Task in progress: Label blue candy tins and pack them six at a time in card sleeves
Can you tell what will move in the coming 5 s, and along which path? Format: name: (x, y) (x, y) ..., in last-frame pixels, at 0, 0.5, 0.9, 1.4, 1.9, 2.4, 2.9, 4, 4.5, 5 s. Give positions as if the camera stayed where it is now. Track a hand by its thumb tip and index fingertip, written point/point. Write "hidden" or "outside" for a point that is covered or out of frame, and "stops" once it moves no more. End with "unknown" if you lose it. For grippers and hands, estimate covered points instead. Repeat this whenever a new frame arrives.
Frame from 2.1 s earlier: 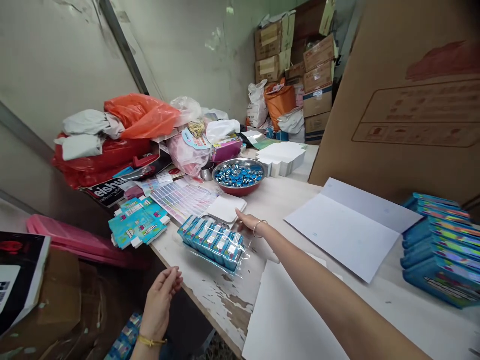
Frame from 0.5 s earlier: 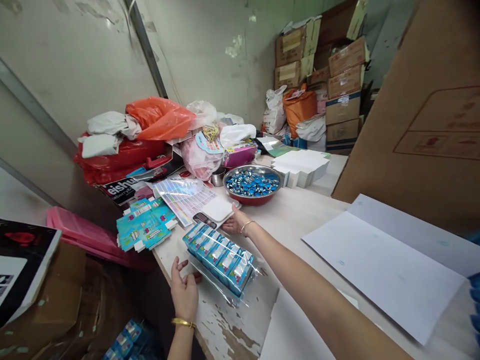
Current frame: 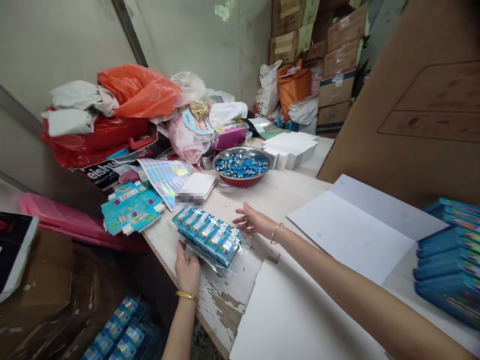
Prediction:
plastic-wrapped pack of blue tins: (207, 236) (247, 211) (259, 207) stops
white and blue card sleeve: (300, 318) (300, 318) (317, 353) outside outside outside outside outside outside outside
left hand: (196, 253)/(181, 237) (245, 234)/(233, 218) (294, 342)/(271, 301) outside unknown
right hand: (243, 200)/(233, 211) (298, 207)/(294, 201) outside outside unknown

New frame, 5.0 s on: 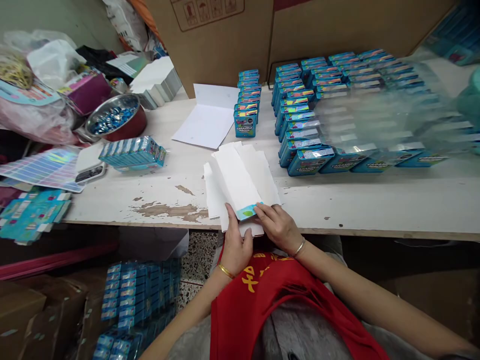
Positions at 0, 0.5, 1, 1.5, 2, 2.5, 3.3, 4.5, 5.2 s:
white and blue card sleeve: (238, 183) (240, 181) (241, 184) (243, 207) (246, 209) (245, 195) (241, 191) (242, 191) (241, 197)
left hand: (249, 229)/(230, 203) (254, 214)/(259, 192) (272, 224)/(273, 217) (229, 192)/(234, 187) (235, 192)/(234, 191) (232, 202)/(239, 185) (236, 217)/(239, 197) (234, 204)/(235, 203) (202, 198)/(223, 195)
right hand: (261, 218)/(251, 209) (262, 215)/(256, 208) (271, 194)/(263, 175) (261, 208)/(252, 194) (264, 195)/(259, 195) (262, 176)/(252, 178) (258, 202)/(249, 195) (253, 202)/(260, 202) (233, 234)/(229, 218)

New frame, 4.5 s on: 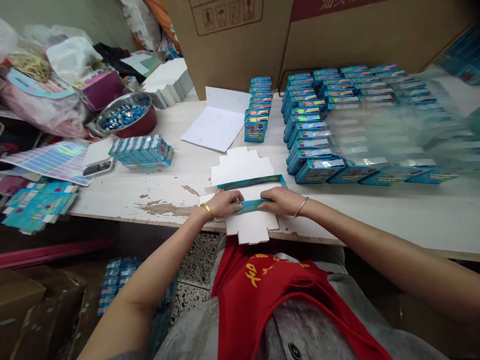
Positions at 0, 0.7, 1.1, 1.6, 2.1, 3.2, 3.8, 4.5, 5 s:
white and blue card sleeve: (250, 194) (248, 200) (258, 195) (258, 191) (256, 189) (250, 189) (250, 184) stops
three blue candy tins: (256, 126) (256, 126) (256, 126) (256, 126) (256, 126) (256, 126) (252, 117) (253, 116) (252, 110)
left hand: (241, 207)/(242, 206) (210, 199)/(230, 197) (243, 224)/(242, 223) (256, 222)/(252, 224) (256, 213)/(253, 202) (260, 209)/(257, 203) (247, 132)/(257, 103) (247, 131)/(259, 95) (249, 126)/(248, 91)
right hand: (260, 206)/(266, 207) (238, 237)/(235, 220) (261, 228)/(267, 227) (276, 245)/(266, 226) (269, 225)/(264, 211) (266, 200)/(261, 183) (263, 197)/(261, 183) (265, 195)/(263, 181) (269, 195)/(266, 180)

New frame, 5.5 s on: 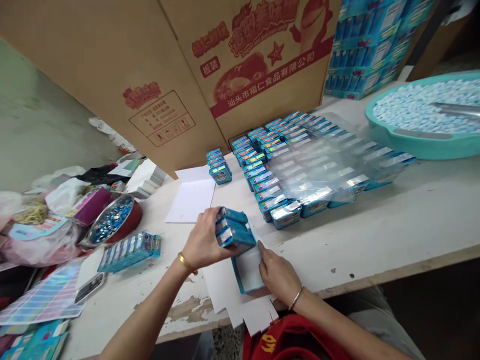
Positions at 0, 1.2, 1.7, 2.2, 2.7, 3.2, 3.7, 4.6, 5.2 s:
white and blue card sleeve: (249, 265) hidden (239, 254) (245, 248) (243, 246) (240, 244) (240, 241) (233, 245) (233, 245)
three blue candy tins: (235, 230) (229, 222) stops
three blue candy tins: (220, 170) (219, 169) (216, 168) (225, 271) (246, 261) (246, 257) (244, 255) (231, 257) (231, 257)
clear plastic bag: hidden hidden hidden hidden hidden hidden (330, 161) (327, 156) (311, 163)
left hand: (236, 249)/(225, 208) (222, 180)/(218, 158) (217, 175)/(208, 151) (234, 303)/(198, 245) (246, 286)/(246, 240) (256, 278)/(248, 233) (265, 269)/(261, 235) (351, 260)/(339, 239) (353, 256)/(338, 233)

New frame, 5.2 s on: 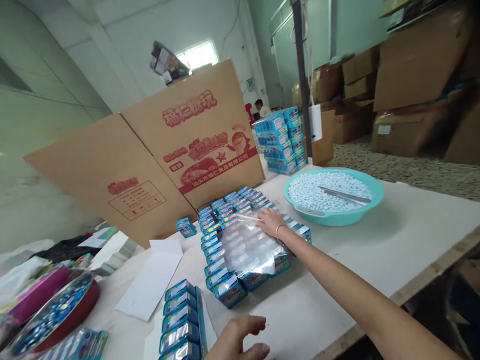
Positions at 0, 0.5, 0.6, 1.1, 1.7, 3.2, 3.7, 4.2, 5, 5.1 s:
white and blue card sleeve: (191, 328) (191, 328) (191, 328) (191, 328) (191, 328) (210, 359) outside outside outside outside
three blue candy tins: (180, 308) (180, 308) (180, 308) (180, 308) (180, 308) (189, 322) outside outside outside outside
three blue candy tins: (180, 347) (180, 347) (180, 347) (180, 347) (180, 347) outside outside outside outside outside
clear plastic bag: (249, 243) (251, 244) (252, 259) (218, 306) (189, 329) outside outside outside outside outside
left hand: (263, 351)/(262, 322) (251, 275)/(238, 258) (246, 273)/(241, 263) (196, 311)/(204, 322) outside/(208, 344) (176, 351)/(189, 335) outside outside outside outside
right hand: (256, 224)/(259, 221) (238, 235)/(241, 246) (238, 251)/(243, 267) (252, 291)/(257, 292) (212, 318)/(210, 314) outside outside outside outside outside

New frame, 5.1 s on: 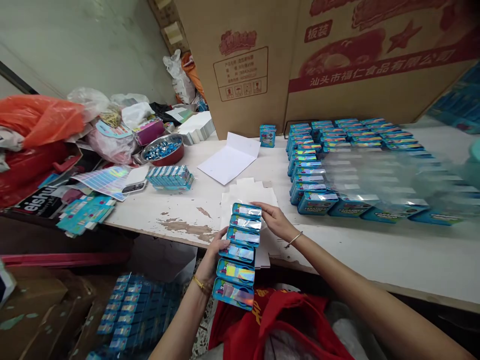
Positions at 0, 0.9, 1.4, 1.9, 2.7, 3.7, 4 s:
white and blue card sleeve: (240, 259) (248, 246) stops
three blue candy tins: (235, 273) (246, 257) stops
left hand: (230, 240)/(233, 228) (232, 199)/(233, 201) (228, 198)/(226, 206) (227, 207)/(224, 216) (226, 203)/(223, 200) (228, 204)/(228, 208) (227, 209)/(228, 210)
right hand: (258, 210)/(248, 205) (263, 197)/(261, 202) (259, 198)/(256, 202) (257, 205)/(253, 207) (257, 204)/(260, 202) (260, 208)/(258, 209) (261, 213)/(261, 219)

